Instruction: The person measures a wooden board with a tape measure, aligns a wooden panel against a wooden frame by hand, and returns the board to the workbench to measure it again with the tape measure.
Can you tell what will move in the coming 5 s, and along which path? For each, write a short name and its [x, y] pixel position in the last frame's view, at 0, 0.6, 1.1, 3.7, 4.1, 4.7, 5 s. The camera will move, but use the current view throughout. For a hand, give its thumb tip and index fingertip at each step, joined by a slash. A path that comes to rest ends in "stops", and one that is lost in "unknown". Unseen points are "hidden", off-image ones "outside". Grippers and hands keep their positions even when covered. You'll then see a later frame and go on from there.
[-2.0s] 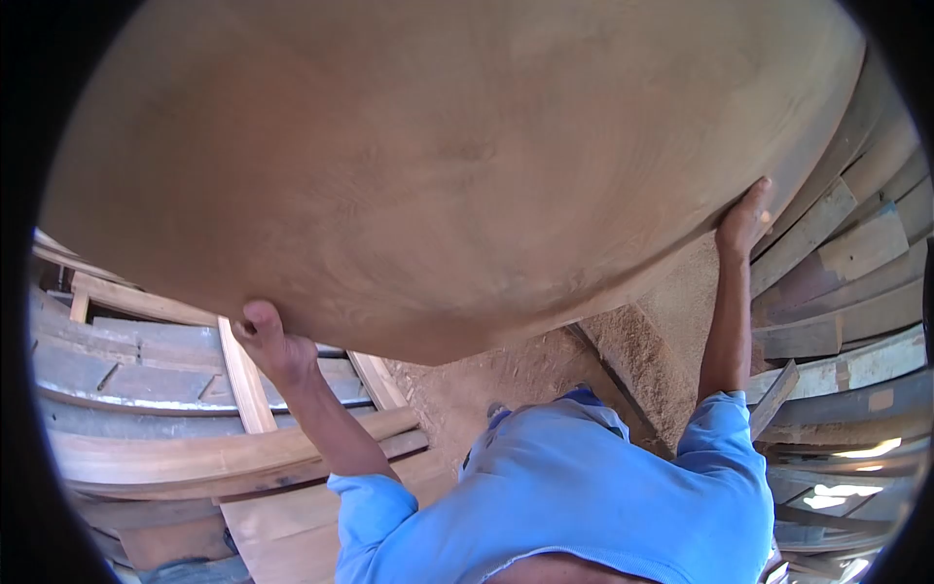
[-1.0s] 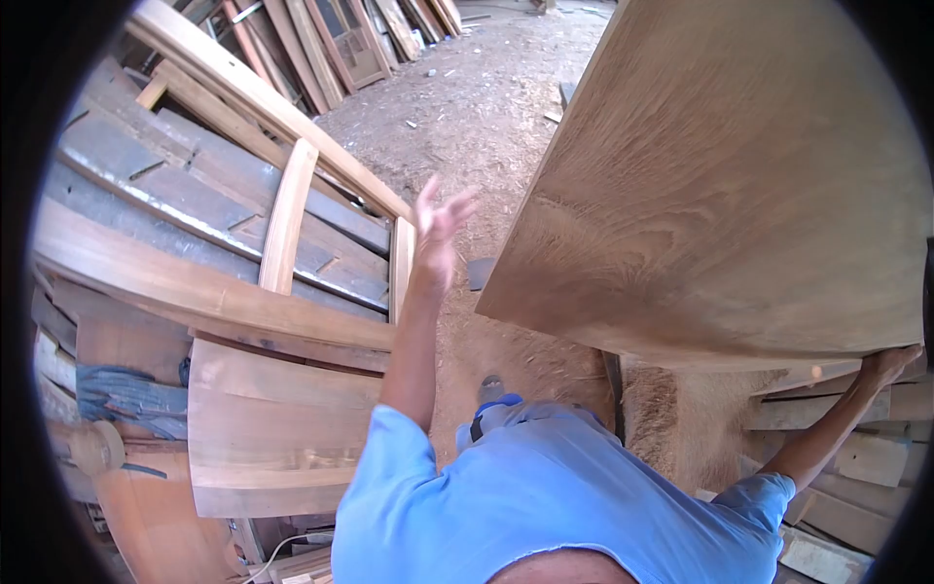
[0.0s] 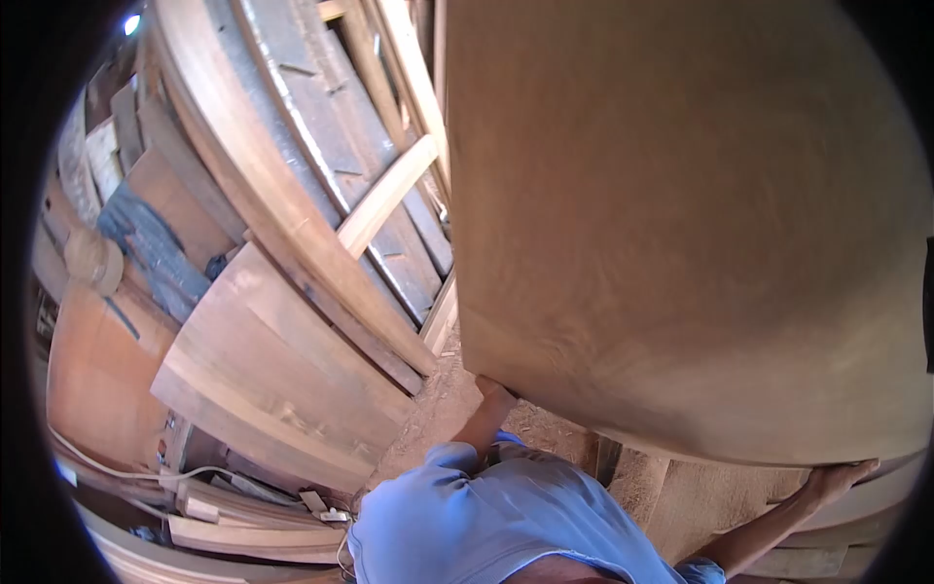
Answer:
large wooden panel: [686, 226] [357, 138] [319, 113] hidden hidden [319, 88] [308, 86]
left hand: [473, 353]/[497, 342] [341, 346]/[356, 327] [324, 336]/[339, 326] unknown
right hand: [878, 463]/[874, 433] [730, 120]/[708, 112] [514, 12]/[509, 13] unknown

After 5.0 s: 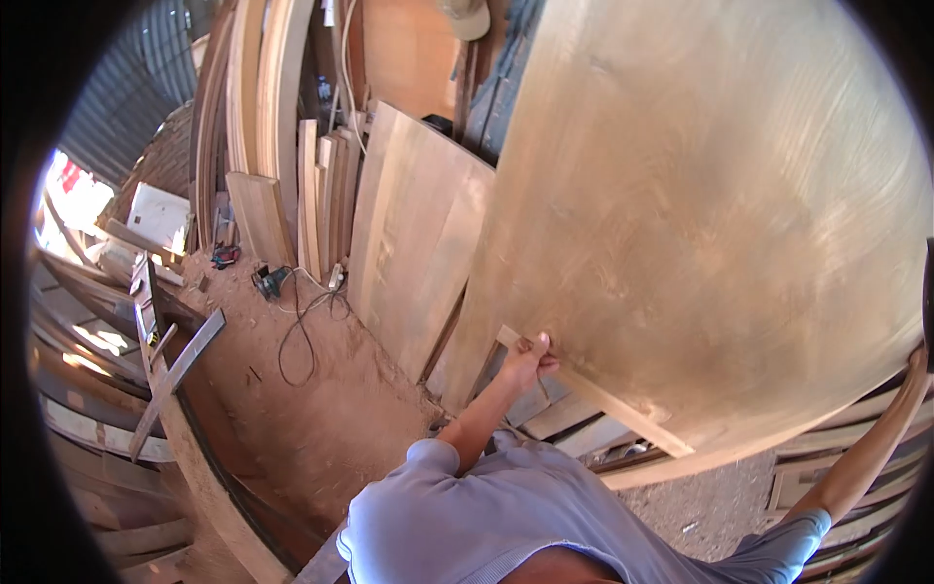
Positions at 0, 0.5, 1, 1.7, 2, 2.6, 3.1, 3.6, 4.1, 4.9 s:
large wooden panel: [737, 204] [743, 170] [772, 167] [777, 180] [773, 167] [767, 141] [760, 184] [754, 217] [738, 182] [752, 122]
left hand: [544, 334]/[552, 345] [547, 334]/[543, 342] [549, 336]/[546, 348] [542, 347]/[540, 357] [538, 341]/[537, 349] [527, 330]/[531, 339] [529, 324]/[531, 333] [533, 319]/[537, 328] [536, 321]/[537, 331] [528, 319]/[529, 331]

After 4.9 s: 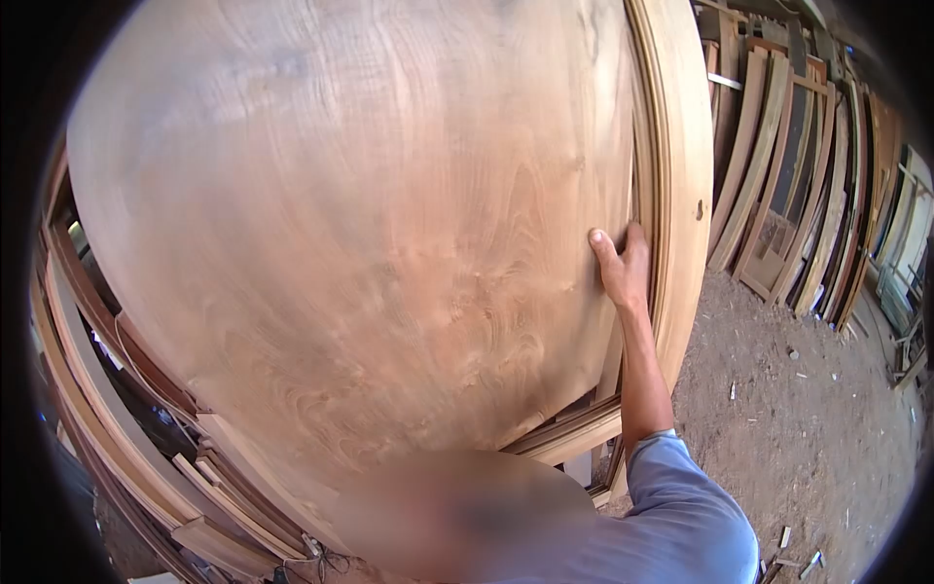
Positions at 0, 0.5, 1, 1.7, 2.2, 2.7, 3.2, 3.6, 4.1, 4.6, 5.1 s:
large wooden panel: [358, 190] [399, 263] [424, 291] [436, 296] [432, 293] [435, 292] [438, 295] [451, 293] [436, 295] [450, 294] [424, 200]
right hand: [592, 234]/[619, 229] [608, 223]/[619, 232] [622, 195]/[623, 223] [635, 208]/[627, 217] [632, 214]/[626, 227] [639, 221]/[646, 227] [649, 222]/[661, 214] [652, 217]/[662, 216] [638, 320]/[653, 309] [643, 314]/[656, 306] [643, 321]/[661, 304]

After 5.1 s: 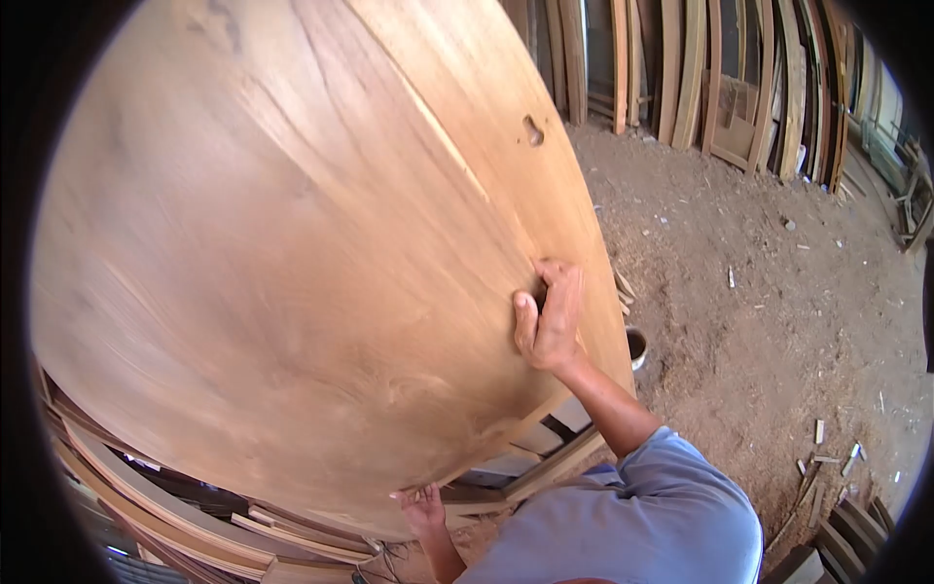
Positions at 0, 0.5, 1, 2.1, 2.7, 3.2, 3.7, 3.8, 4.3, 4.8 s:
large wooden panel: [270, 241] [210, 236] [232, 240] [287, 276] [359, 274] [375, 252] [312, 283] [317, 269] [295, 315] [307, 291]
left hand: [390, 494]/[407, 483] [378, 499]/[376, 500] [374, 499]/[370, 505] [390, 501]/[392, 501] [395, 497]/[407, 491] [382, 501]/[405, 489] [367, 503]/[375, 501] [364, 503]/[371, 501] [357, 501]/[373, 490] [358, 503]/[369, 491]
right hand: [523, 291]/[541, 264] [524, 294]/[541, 263] [527, 290]/[543, 261] [558, 274]/[576, 251] [571, 245]/[598, 232] [608, 248]/[628, 222] [568, 322]/[575, 312] [576, 341]/[587, 330] [581, 364]/[593, 362] [582, 362]/[594, 359]

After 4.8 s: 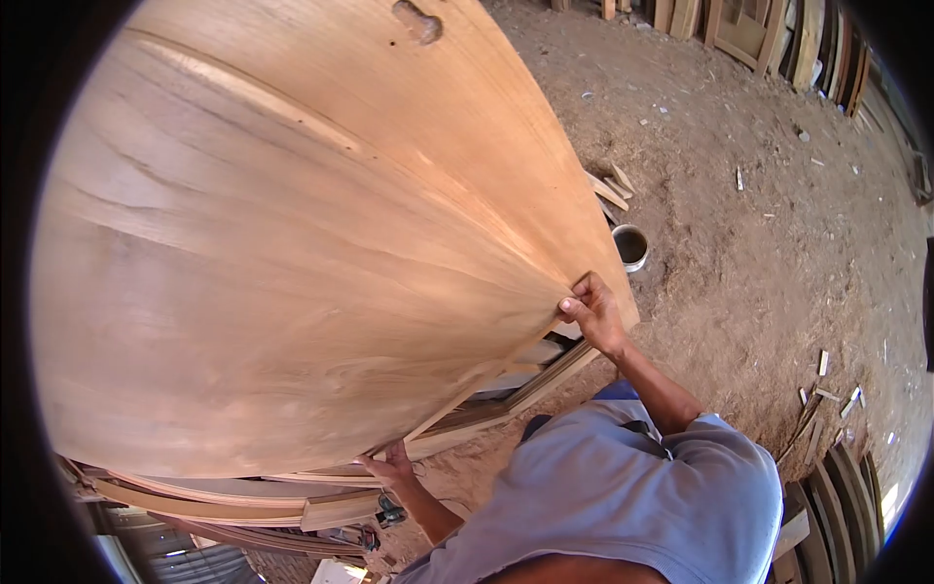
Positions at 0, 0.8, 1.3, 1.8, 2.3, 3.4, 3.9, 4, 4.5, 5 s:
large wooden panel: [248, 270] [135, 267] [152, 266] [155, 262] [208, 267] [279, 303] [171, 168] [164, 191] [152, 187] [148, 220]
left hand: [354, 459]/[364, 442] [355, 456]/[364, 436] [358, 456]/[370, 445] [358, 458]/[368, 443] [379, 450]/[377, 448] [386, 445]/[388, 446] [389, 444]/[391, 443] stops
right hand: [563, 301]/[577, 297] [491, 285]/[499, 244] [470, 284]/[481, 245] [421, 279]/[424, 198] [445, 240]/[459, 189] [463, 193]/[508, 161] [585, 127]/[611, 111] [552, 170]/[574, 157] [546, 167]/[563, 154] [477, 222]/[519, 194]

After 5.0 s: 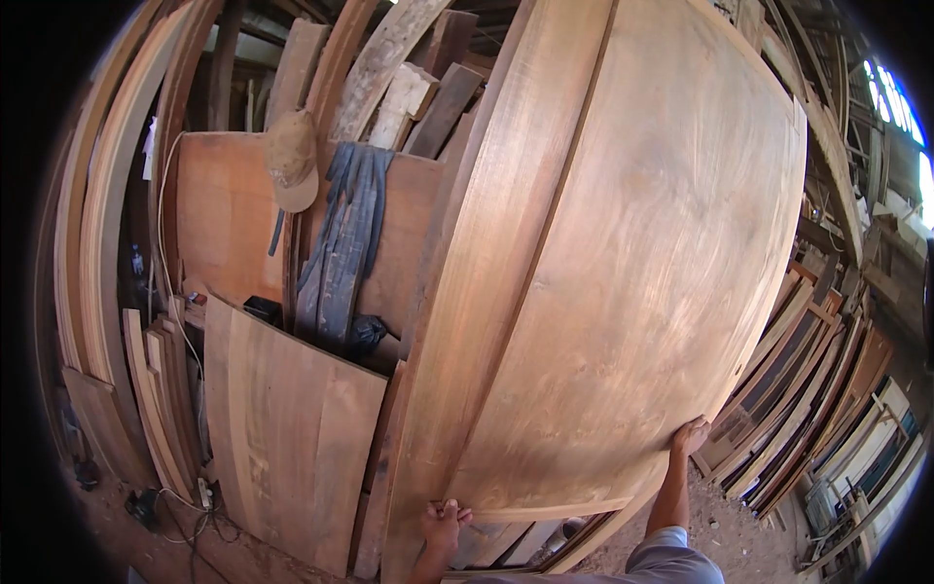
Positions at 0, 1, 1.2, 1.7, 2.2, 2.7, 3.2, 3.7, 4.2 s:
large wooden panel: [657, 277] [600, 258] [593, 248] [593, 244] [595, 244] [607, 245] [596, 334] [602, 338] [606, 257]
left hand: [453, 502]/[447, 505] [395, 493]/[388, 493] [397, 493]/[384, 490] [408, 492]/[400, 488] [394, 487]/[396, 482] [418, 491]/[418, 489] [429, 488]/[428, 495] [424, 483]/[427, 492] [461, 487]/[458, 491]
right hand: [704, 415]/[701, 421] [702, 418]/[698, 427] [700, 419]/[697, 428] [700, 421]/[697, 426] [707, 419]/[702, 425] [706, 419]/[702, 426] [698, 421]/[695, 430] [690, 436]/[688, 438] [694, 436]/[690, 438]

